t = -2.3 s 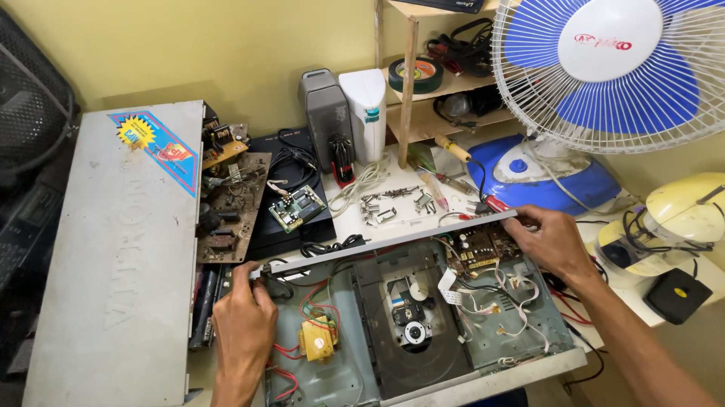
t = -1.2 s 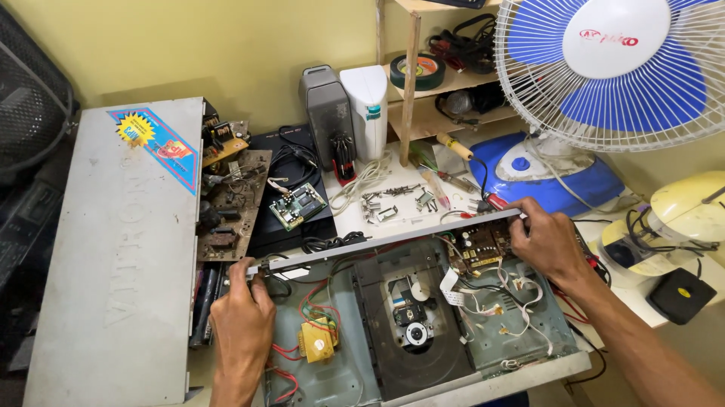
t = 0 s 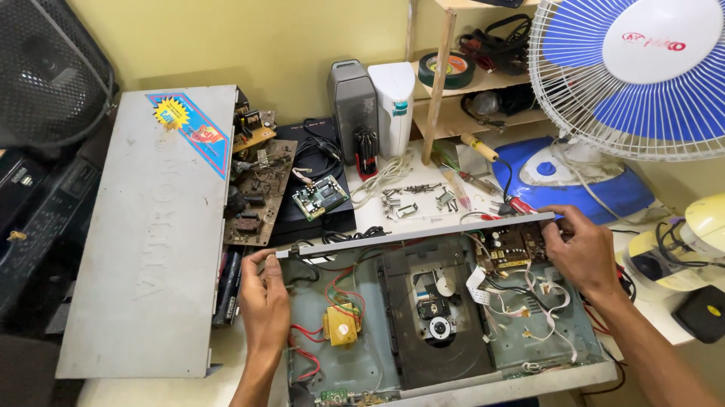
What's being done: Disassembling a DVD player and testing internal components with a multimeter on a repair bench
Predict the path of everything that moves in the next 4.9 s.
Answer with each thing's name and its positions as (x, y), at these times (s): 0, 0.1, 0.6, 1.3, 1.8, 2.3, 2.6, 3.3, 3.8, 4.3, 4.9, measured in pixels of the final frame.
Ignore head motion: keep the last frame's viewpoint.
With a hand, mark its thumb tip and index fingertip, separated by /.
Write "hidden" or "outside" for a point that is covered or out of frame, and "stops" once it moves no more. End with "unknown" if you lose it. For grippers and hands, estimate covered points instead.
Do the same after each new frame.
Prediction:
open DVD player chassis: (439, 313) (438, 315) (429, 303) (413, 284) (410, 286) (413, 283) (413, 282) (410, 281) (407, 284) (399, 289) (398, 288)
left hand: (271, 258)/(276, 256) (270, 257)/(274, 256) (257, 245)/(264, 235) (234, 241)/(246, 221) (278, 226)/(267, 185) (496, 224)/(451, 216) (488, 222)/(446, 206) (486, 219)/(444, 201) (488, 214)/(440, 205) (524, 197)/(478, 207) (517, 192)/(477, 200)
right hand: (551, 227)/(542, 209) (551, 227)/(542, 208) (562, 212)/(555, 195) (563, 191)/(562, 170) (564, 194)/(569, 180) (562, 193)/(572, 175) (559, 191)/(567, 173) (553, 184)/(556, 171) (544, 192)/(534, 187) (527, 211)/(523, 200) (523, 211)/(517, 202)

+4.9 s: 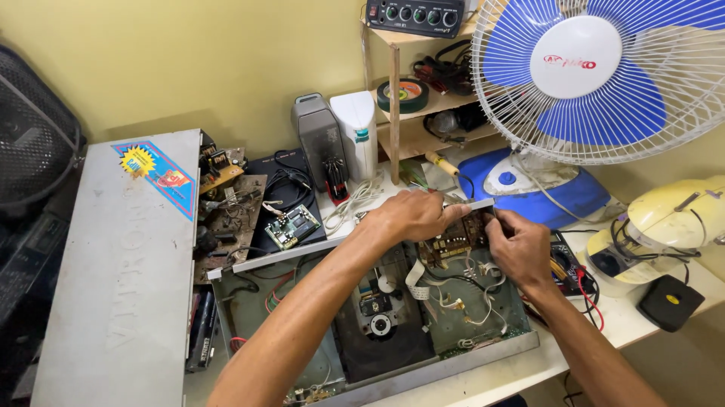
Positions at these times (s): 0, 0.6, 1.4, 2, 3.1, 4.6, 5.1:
open DVD player chassis: (373, 309) (371, 312) (382, 325) (380, 329) (390, 332) (409, 337) (407, 343)
left hand: (471, 206)/(440, 215) (463, 210)/(435, 217) (461, 223)/(440, 240) (439, 223)/(439, 231) (327, 340)/(325, 289) unknown
right hand: (484, 222)/(478, 214) (482, 225)/(476, 216) (483, 235)/(482, 230) (496, 243)/(485, 234) (500, 250)/(500, 239) (499, 248)/(495, 236) (490, 260)/(482, 255)

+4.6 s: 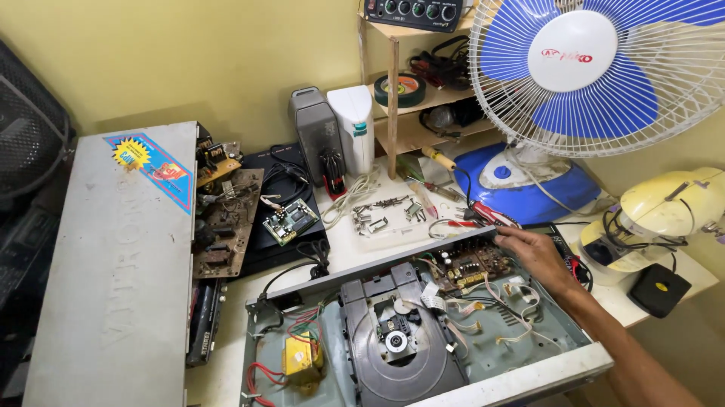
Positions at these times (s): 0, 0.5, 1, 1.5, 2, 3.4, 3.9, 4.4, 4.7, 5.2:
open DVD player chassis: (408, 330) (406, 336) (377, 313) (361, 265) (365, 269) (391, 338) stops
right hand: (495, 240)/(491, 229) (487, 252)/(479, 247) (503, 272)/(491, 249) (503, 242)/(500, 249) (500, 242)/(496, 254) (473, 240)/(467, 232) (475, 239)/(468, 231) (438, 276)/(442, 265) (420, 284)/(420, 266) (410, 263)/(405, 258)

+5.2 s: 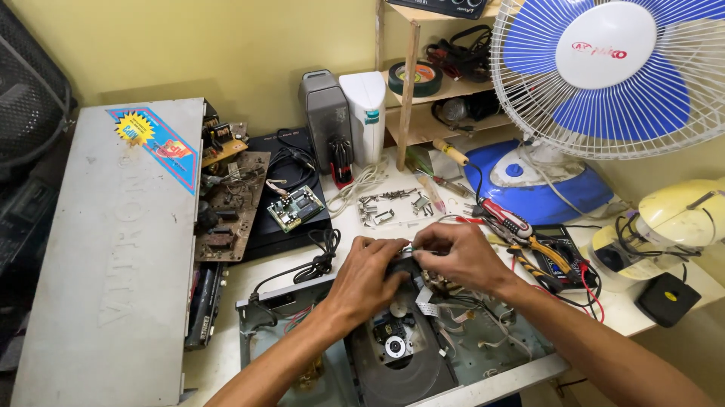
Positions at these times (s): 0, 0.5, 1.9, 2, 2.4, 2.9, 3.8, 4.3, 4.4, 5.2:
left hand: (403, 277)/(406, 240) (350, 300)/(361, 289) (414, 324)/(415, 293) (413, 324)/(415, 293) (413, 323)/(416, 292) (413, 321)/(415, 294) (410, 335)/(421, 285) (405, 324)/(423, 304) (407, 320)/(423, 303) (397, 324)/(408, 326)
right hand: (417, 256)/(412, 251) (448, 252)/(440, 237) (448, 292)/(437, 269) (450, 294)/(435, 266) (466, 291)/(433, 266) (467, 289)/(434, 265) (457, 301)/(431, 276) (482, 341)/(442, 322) (479, 337)/(445, 319) (449, 303)/(442, 272)

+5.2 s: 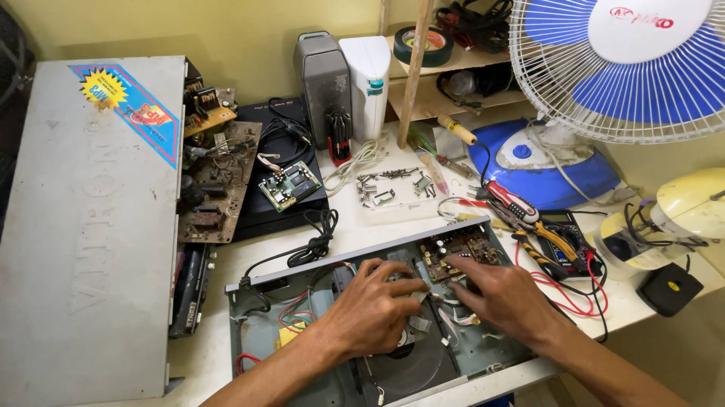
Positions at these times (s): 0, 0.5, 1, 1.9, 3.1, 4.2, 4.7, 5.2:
left hand: (399, 311)/(411, 313) (402, 310)/(412, 315) (403, 311)/(413, 315) (404, 310)/(418, 313) (407, 309)/(416, 314) (417, 247)/(403, 242) (415, 247)/(406, 246) (422, 251)/(411, 245)
right hand: (452, 289)/(446, 258) (444, 276)/(452, 275) (445, 276)/(459, 280) (450, 279)/(435, 238) (456, 280)/(441, 238) (459, 328)/(435, 296) (464, 332)/(443, 302) (478, 337)/(448, 304)

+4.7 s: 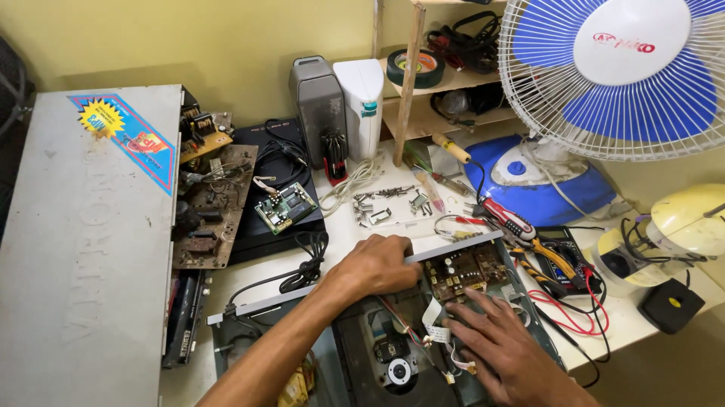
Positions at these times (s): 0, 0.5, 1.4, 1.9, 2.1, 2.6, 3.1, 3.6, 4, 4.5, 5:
left hand: (414, 268)/(405, 266) (421, 272)/(410, 266) (430, 270)/(411, 261) (434, 258)/(414, 264) (445, 255)/(422, 261) (454, 255)/(441, 258) (452, 253)/(443, 264) (450, 251)/(440, 260) (442, 250)/(436, 251) (438, 250)/(432, 249) (431, 247)/(428, 249)
right hand: (466, 354)/(444, 323) (481, 358)/(449, 325) (480, 360)/(448, 327) (476, 361)/(446, 326) (476, 359)/(447, 326) (474, 353)/(446, 324) (469, 351)/(446, 323) (467, 352)/(446, 320) (469, 341)/(456, 322) (498, 375)/(481, 357) (502, 369)/(478, 365)

